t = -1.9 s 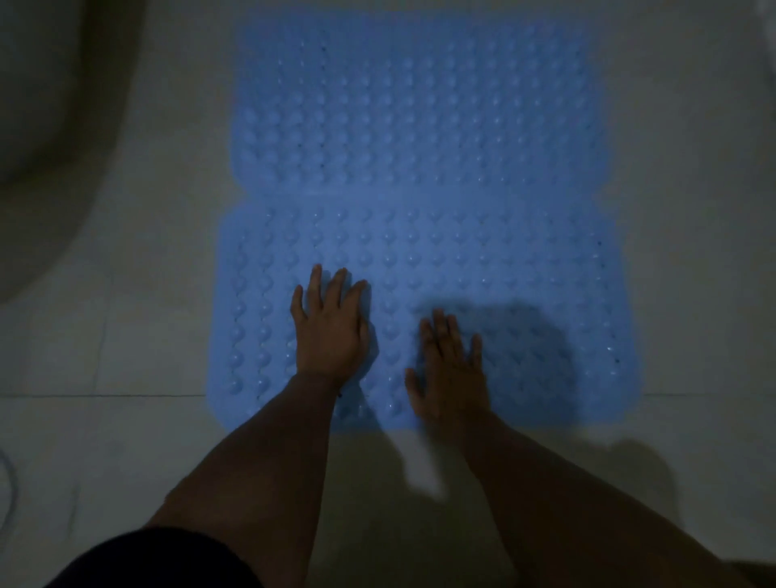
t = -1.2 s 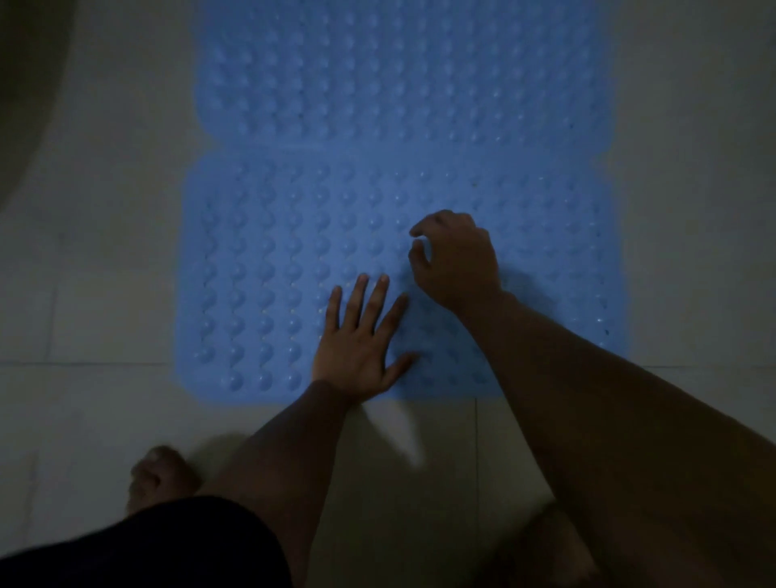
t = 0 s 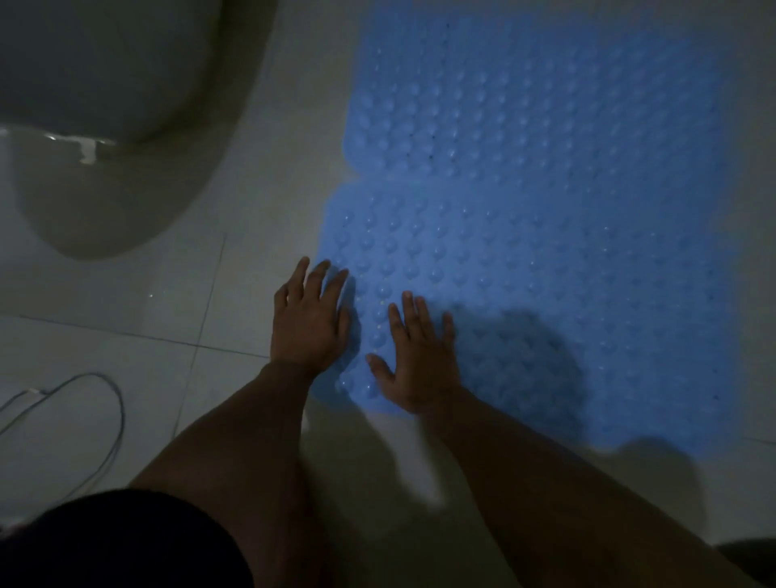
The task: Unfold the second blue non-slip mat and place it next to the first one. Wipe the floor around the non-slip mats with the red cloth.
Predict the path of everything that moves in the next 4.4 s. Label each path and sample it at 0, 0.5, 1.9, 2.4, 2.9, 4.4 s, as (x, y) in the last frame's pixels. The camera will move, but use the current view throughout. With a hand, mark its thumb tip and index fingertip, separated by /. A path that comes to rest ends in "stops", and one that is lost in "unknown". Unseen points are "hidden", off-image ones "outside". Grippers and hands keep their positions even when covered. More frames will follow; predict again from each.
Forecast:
left hand: (345, 305)/(339, 276) (405, 343)/(377, 290) unknown
right hand: (374, 359)/(396, 315) (432, 283)/(428, 273) unknown

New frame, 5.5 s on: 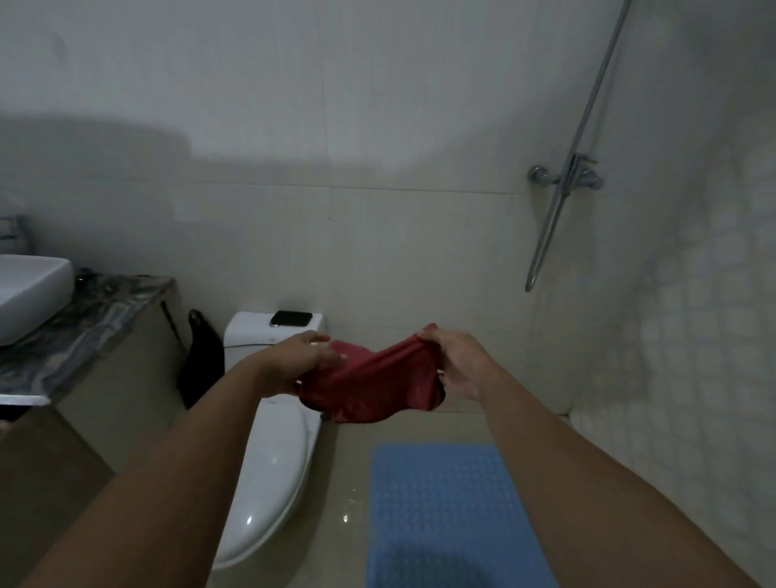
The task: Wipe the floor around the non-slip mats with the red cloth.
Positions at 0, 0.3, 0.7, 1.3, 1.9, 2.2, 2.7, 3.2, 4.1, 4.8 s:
red cloth with black trim: (371, 382) (366, 401) (370, 397) (357, 400) (344, 366) (333, 345) (377, 347) (427, 344) (426, 380) (393, 558)
left hand: (344, 361)/(334, 345) (321, 368)/(317, 354) (301, 380)/(314, 361) (286, 388)/(285, 391) (255, 344)/(266, 349) (253, 314)/(270, 301) (354, 308)/(364, 274) (414, 311)/(417, 287) (403, 371)/(396, 362) outside
right hand: (415, 339)/(417, 339) (422, 345)/(424, 352) (426, 360)/(433, 349) (412, 384)/(412, 370) (410, 354)/(409, 354) (397, 326)/(400, 327) (376, 300)/(372, 275) (431, 307)/(434, 309) (435, 369)/(425, 376) (390, 545)/(393, 553)

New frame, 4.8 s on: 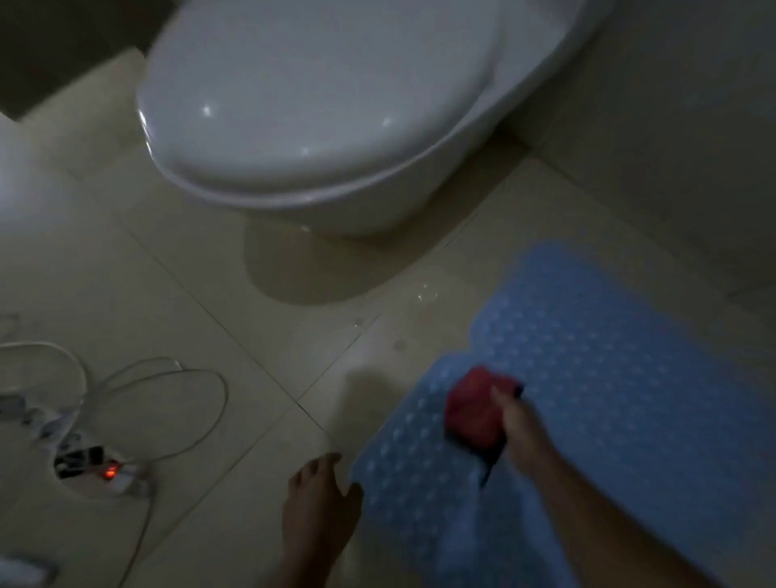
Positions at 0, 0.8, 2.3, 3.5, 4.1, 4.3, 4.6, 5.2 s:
red cloth with black trim: (479, 410) (419, 301) (495, 238) (592, 256) (657, 302) (658, 300) (669, 305) (658, 289)
left hand: (359, 478)/(339, 446) (323, 434)/(309, 406) (492, 306)/(481, 285) (495, 307)/(481, 285) (495, 313)/(489, 286) (583, 357)/(583, 329) (587, 370)/(584, 336) (589, 372)/(586, 338)
right hand: (490, 394)/(484, 404) (409, 325)/(406, 301) (480, 245)/(484, 230) (574, 263)/(575, 252) (630, 306)/(641, 289) (630, 304)/(644, 286) (654, 318)/(656, 300) (650, 304)/(648, 295)

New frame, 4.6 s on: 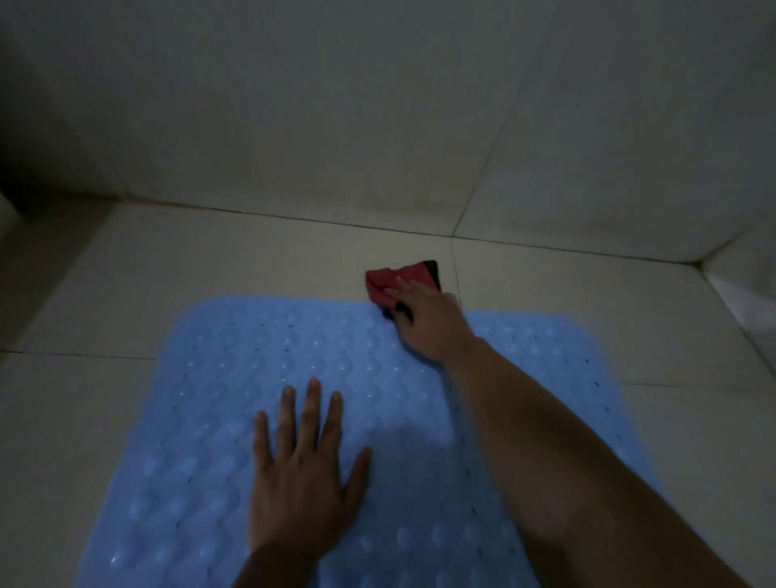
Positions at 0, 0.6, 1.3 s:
red cloth with black trim: (401, 284) (377, 274) (652, 403)
right hand: (397, 311)/(387, 287) (379, 297)/(375, 287) (640, 423)/(629, 394)

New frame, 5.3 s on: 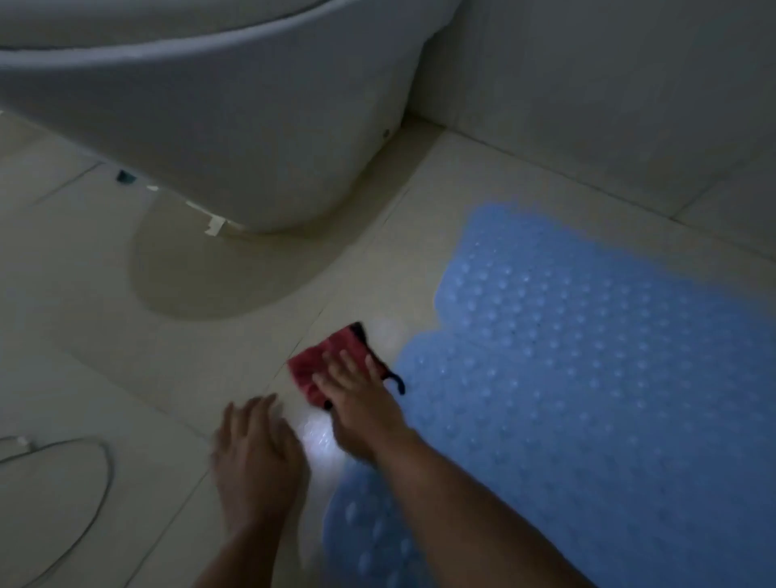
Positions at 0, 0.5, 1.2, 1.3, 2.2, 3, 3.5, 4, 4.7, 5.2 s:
red cloth with black trim: (332, 363) (421, 247) (437, 249) (452, 219) (361, 425) hidden hidden hidden hidden hidden
left hand: (275, 428)/(270, 408) (409, 370)/(392, 336) (412, 364)/(392, 333) (413, 364)/(392, 333) (316, 387)/(308, 370) unknown
right hand: (335, 409)/(318, 370) (413, 270)/(412, 240) (445, 271)/(432, 249) (448, 242)/(440, 218) (364, 426)/(368, 420) unknown

